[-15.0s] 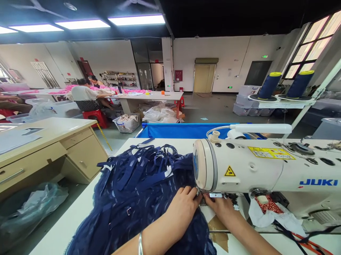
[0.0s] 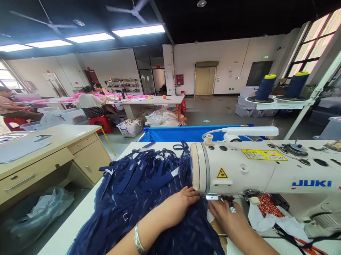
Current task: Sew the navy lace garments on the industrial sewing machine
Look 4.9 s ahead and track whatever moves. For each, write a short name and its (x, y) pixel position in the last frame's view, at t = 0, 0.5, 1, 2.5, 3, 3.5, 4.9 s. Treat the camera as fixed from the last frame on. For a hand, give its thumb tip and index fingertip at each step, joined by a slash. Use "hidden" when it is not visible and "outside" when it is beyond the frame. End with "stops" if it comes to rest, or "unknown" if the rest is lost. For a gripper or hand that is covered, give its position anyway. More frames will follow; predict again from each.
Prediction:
navy lace garment: (198, 222) (198, 221) (198, 220) (192, 221) (194, 226) (196, 227) (200, 230)
left hand: (187, 205)/(206, 201) (187, 206)/(205, 202) (189, 205)/(205, 202) (197, 209)/(192, 184) (198, 211)/(198, 204) (203, 207)/(204, 205) (197, 211)/(201, 202)

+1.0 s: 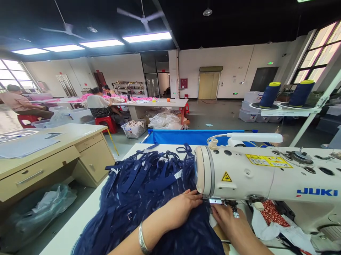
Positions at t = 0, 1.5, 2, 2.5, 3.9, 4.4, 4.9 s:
navy lace garment: (200, 224) (194, 225) (196, 230) (199, 231) (201, 235) stops
left hand: (192, 208)/(208, 206) (200, 212)/(194, 188) (201, 215)/(201, 208) (206, 211)/(207, 209) (200, 215)/(204, 206) (200, 215)/(203, 204) (200, 212)/(203, 204)

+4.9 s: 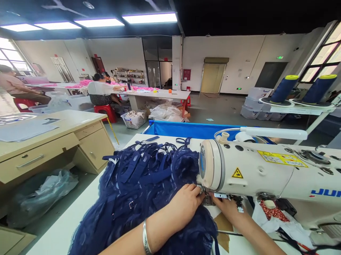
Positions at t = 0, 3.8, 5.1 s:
navy lace garment: (200, 223) (192, 203) (199, 210)
left hand: (201, 203)/(204, 196) (173, 167)/(179, 153) (192, 183)/(197, 172)
right hand: (223, 197)/(211, 192) (210, 223)/(194, 204) (217, 225)/(202, 208)

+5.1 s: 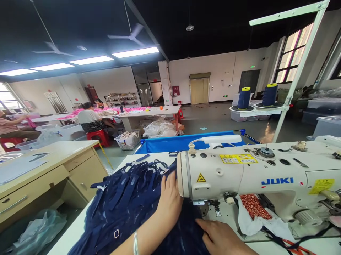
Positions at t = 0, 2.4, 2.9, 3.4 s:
navy lace garment: (189, 225) (193, 237) stops
left hand: (180, 197)/(185, 185) (186, 215)/(197, 212) (187, 216)/(198, 212) (187, 212)/(197, 212)

